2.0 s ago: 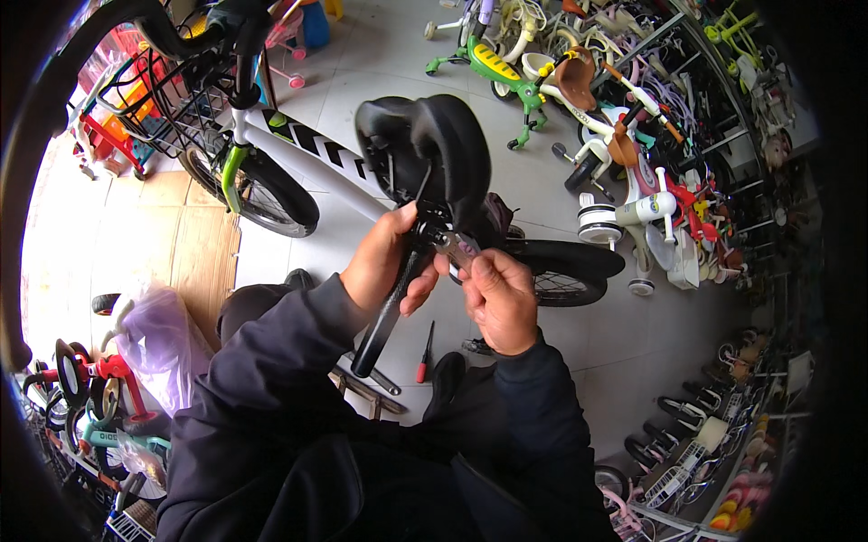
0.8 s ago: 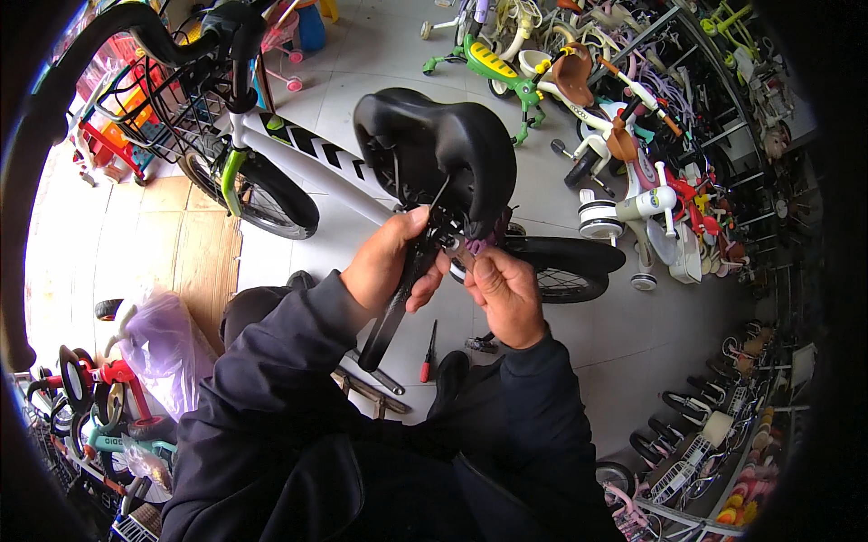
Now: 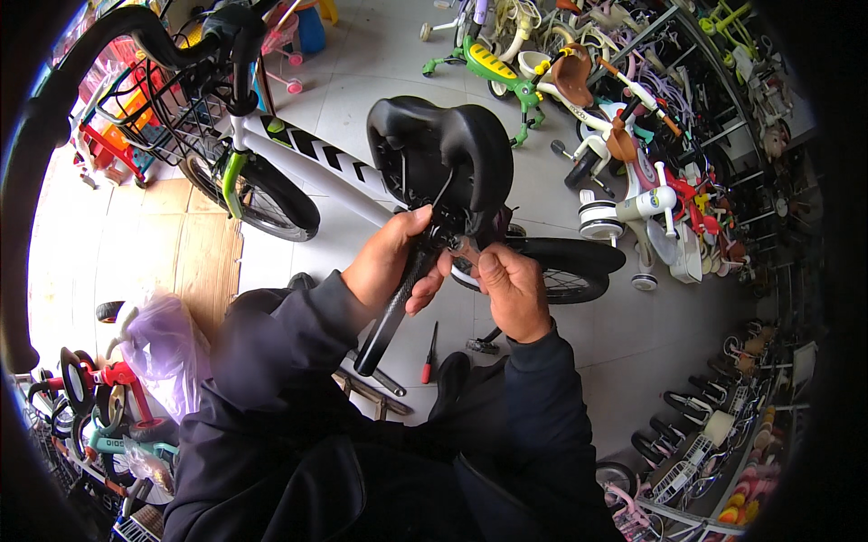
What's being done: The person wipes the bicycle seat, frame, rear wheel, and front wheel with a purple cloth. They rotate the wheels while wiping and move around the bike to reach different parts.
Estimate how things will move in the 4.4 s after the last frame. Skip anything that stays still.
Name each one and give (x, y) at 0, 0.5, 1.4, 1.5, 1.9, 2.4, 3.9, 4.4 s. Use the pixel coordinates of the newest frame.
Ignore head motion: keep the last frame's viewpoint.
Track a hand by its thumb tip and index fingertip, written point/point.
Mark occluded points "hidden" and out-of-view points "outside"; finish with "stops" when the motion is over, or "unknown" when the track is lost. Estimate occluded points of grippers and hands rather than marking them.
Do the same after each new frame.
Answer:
black bicycle saddle with seat post: (439, 163) (425, 157) (441, 170) (439, 166) (450, 166) (439, 157) (418, 170) (417, 168)
small silver wrench: (469, 253) (458, 256) (469, 257) (467, 255) (478, 254) (471, 252) (437, 303) (435, 305)
left hand: (417, 200)/(446, 273) (416, 211)/(438, 256) (420, 211)/(449, 274) (420, 205)/(447, 271) (432, 211)/(458, 261) (443, 210)/(459, 243) (448, 269)/(442, 280) (450, 263)/(445, 272)
right hand: (482, 251)/(477, 274) (475, 265)/(458, 294) (484, 253)/(472, 269) (473, 252)/(459, 266) (486, 252)/(472, 276) (477, 248)/(452, 276) unknown

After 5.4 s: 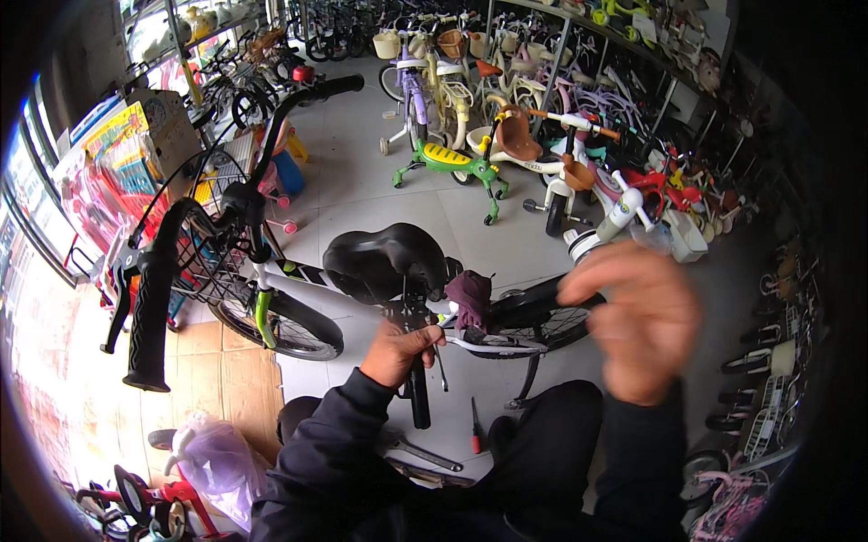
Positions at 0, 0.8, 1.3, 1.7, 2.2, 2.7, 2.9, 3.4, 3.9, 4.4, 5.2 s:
black bicycle saddle with seat post: (387, 266) (398, 260) (409, 264) (422, 267) (430, 274) (394, 254) (400, 259) (401, 257) (398, 257) (391, 261) (402, 258)
small silver wrench: (439, 363) (448, 320) (454, 318) (447, 320) (450, 324) (480, 280) (482, 277) (488, 270) (495, 262) (498, 258) (461, 328)
purple cloth: (469, 299) (469, 299) (469, 299) (469, 299) (469, 299) (464, 297) (464, 300) (471, 286) (480, 291) (475, 293) (439, 336)
left hand: (437, 326)/(437, 331) (414, 311)/(448, 327) (418, 303)/(428, 326) (424, 320)/(424, 302) (436, 321)/(422, 298) (403, 301)/(391, 281) (409, 305)/(395, 287) (410, 303)/(399, 286) (407, 302)/(394, 286) (402, 307)/(389, 290) (410, 305)/(401, 287)
right hand: (587, 310)/(587, 275) (459, 327)/(454, 330) (463, 326)/(455, 345) (458, 333)/(462, 340) (455, 338)/(459, 353) (464, 294)/(478, 278) (469, 281)/(480, 283) (461, 299)/(472, 295) (482, 271)/(478, 278) (486, 268)/(496, 265) (449, 333)/(451, 342)

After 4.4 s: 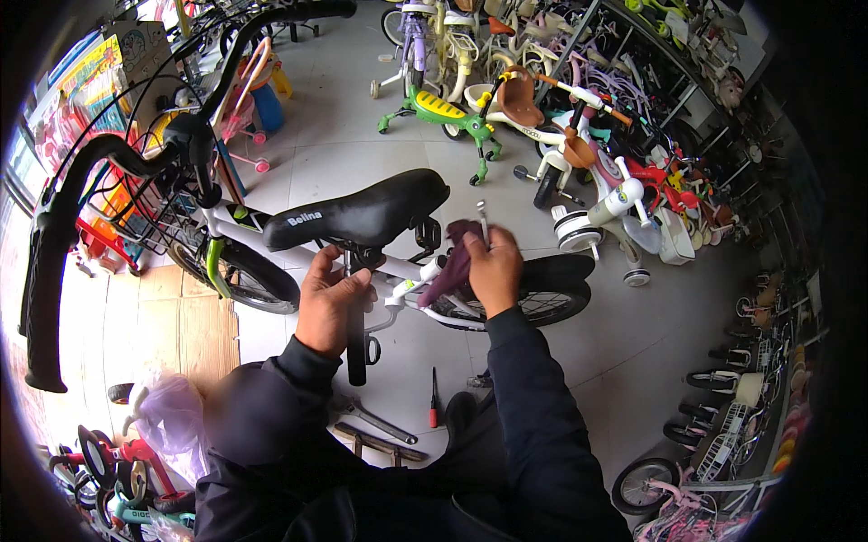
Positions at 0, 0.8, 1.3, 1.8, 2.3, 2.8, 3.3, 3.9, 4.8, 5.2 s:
black bicycle saddle with seat post: (359, 215) (373, 213) (364, 207) (364, 210) (367, 208) (350, 199) (345, 199) (401, 174) (512, 217) (482, 234)
small silver wrench: (484, 226) (431, 297) (487, 251) (446, 237) (456, 266) (465, 296) (476, 260) (569, 258) hidden hidden
purple cloth: (453, 263) (407, 304) (466, 244) (435, 248) (410, 263) (468, 328) (442, 287) (521, 287) (497, 302) (482, 305)
left hand: (366, 271)/(353, 249) (375, 270)/(367, 247) (368, 266)/(358, 244) (369, 268)/(358, 244) (370, 266)/(362, 243) (358, 259)/(349, 237) (354, 266)/(352, 237) (405, 235)/(400, 199) (476, 255)/(473, 243) (449, 264)/(454, 244)
right hand: (469, 235)/(480, 234) (418, 301)/(419, 311) (464, 252)/(462, 250) (441, 251)/(451, 248) (405, 279)/(413, 268) (465, 313)/(477, 309) (466, 275)/(470, 277) (543, 249)/(538, 259) (507, 265)/(509, 255) (484, 256)/(493, 231)

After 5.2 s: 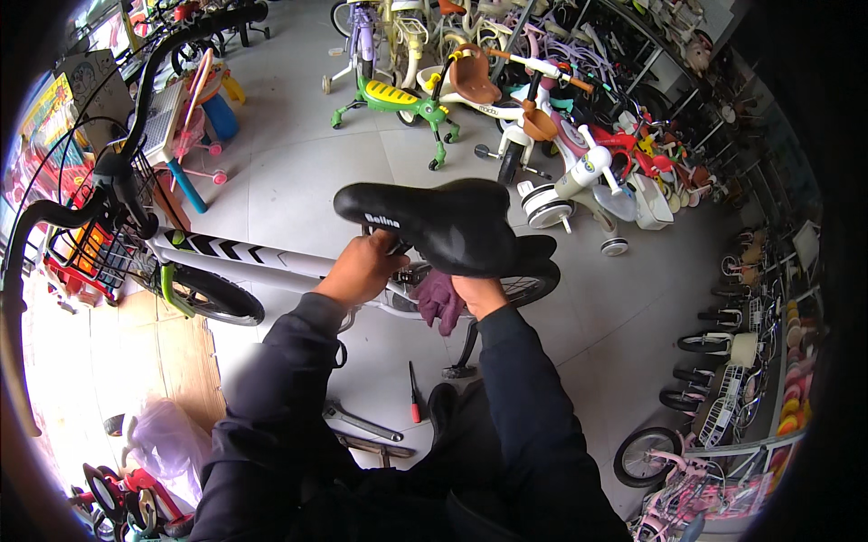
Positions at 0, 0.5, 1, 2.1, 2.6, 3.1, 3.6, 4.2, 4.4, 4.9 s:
small silver wrench: hidden hidden hidden (513, 225) (515, 223) (515, 223) (497, 270) (477, 317) (482, 308) (440, 338)
purple cloth: (438, 299) (418, 294) (417, 296) (478, 295) (479, 295) (474, 297) (474, 295) (413, 346) (332, 275) (340, 291)
left hand: (399, 260)/(402, 238) (403, 263)/(403, 242) (405, 264)/(403, 249) (395, 282)/(398, 242) (386, 282)/(418, 246) (383, 274)/(386, 249) (385, 282)/(366, 273) (410, 338)/(410, 325) (344, 282)/(339, 273) (335, 276)/(323, 271)
right hand: (435, 247)/(443, 219) (403, 258)/(410, 231) (403, 254)/(408, 233) (508, 234)/(482, 214) (509, 235)/(484, 216) (505, 231)/(487, 218) (533, 229)/(496, 232) (467, 319)/(451, 326) (474, 317)/(458, 333) (435, 348)/(430, 363)

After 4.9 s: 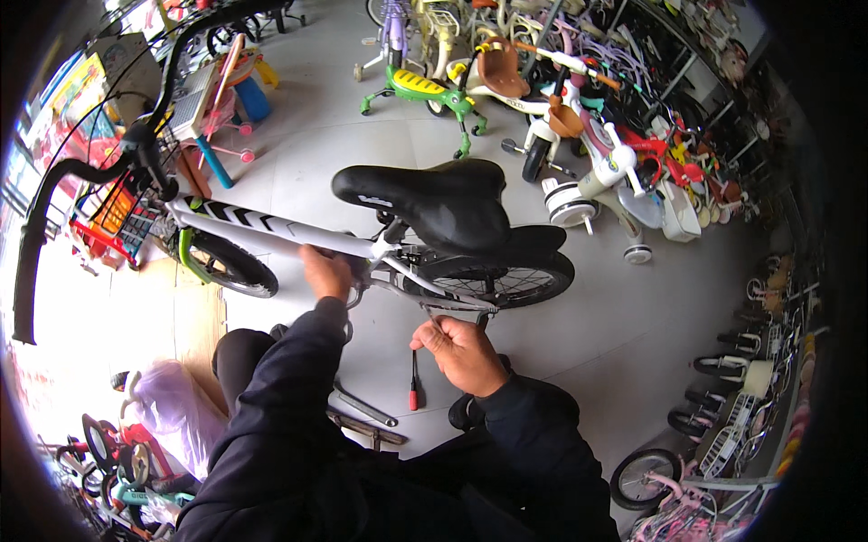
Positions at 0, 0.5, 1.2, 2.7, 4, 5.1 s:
small silver wrench: (431, 320) (429, 328) (419, 329) (395, 299) (392, 285) (335, 266)
purple cloth: (349, 268) (367, 276) (390, 286) (382, 297) (376, 290) hidden
left hand: (344, 254)/(334, 248) (349, 263)/(350, 260) (398, 297)/(397, 282) (367, 280)/(373, 288) (328, 249)/(329, 243) (325, 265)/(330, 265)
right hand: (424, 329)/(419, 344) (422, 337)/(423, 350) (414, 341)/(418, 353) (379, 304)/(378, 301) (389, 291)/(393, 271) (339, 273)/(335, 255)

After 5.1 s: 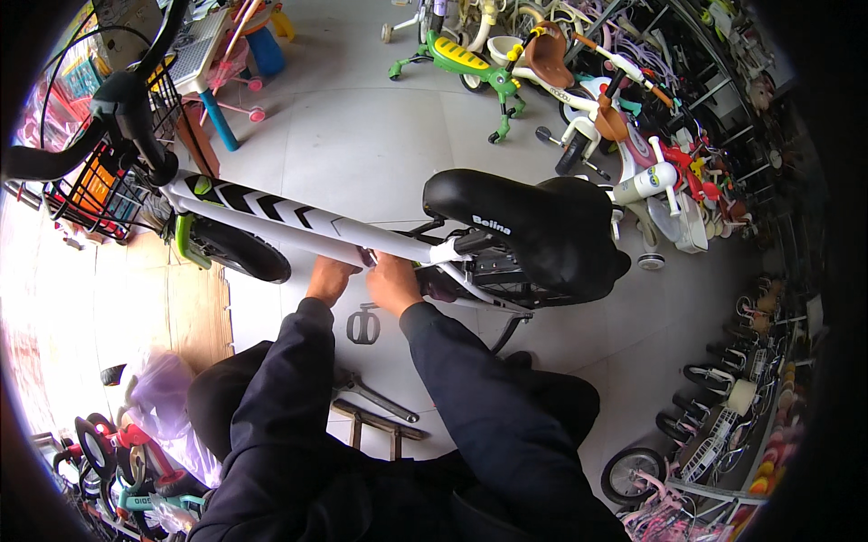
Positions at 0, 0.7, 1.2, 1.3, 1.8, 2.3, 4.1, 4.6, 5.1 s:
small silver wrench: (370, 257) (408, 294) (430, 287) (435, 290) (440, 295) (491, 334) (487, 369) stops
purple cloth: hidden (409, 275) (410, 283) (411, 282) (417, 286) (449, 300) (444, 297) (460, 292) (484, 315)
left hand: (357, 255)/(362, 254) (353, 265)/(358, 264) (373, 271)/(376, 279) (370, 270)/(374, 276) (355, 283)/(351, 289) (376, 263)/(378, 260) (437, 290)/(441, 290) (473, 299)/(466, 293) (486, 321)/(486, 317)
right hand: (375, 266)/(371, 244) (401, 291)/(411, 304) (423, 289)/(434, 281) (430, 292)/(438, 289) (437, 294)/(442, 300) (481, 339)/(484, 345) (483, 380)/(487, 382) (484, 387)/(478, 390) (488, 380)/(495, 382)

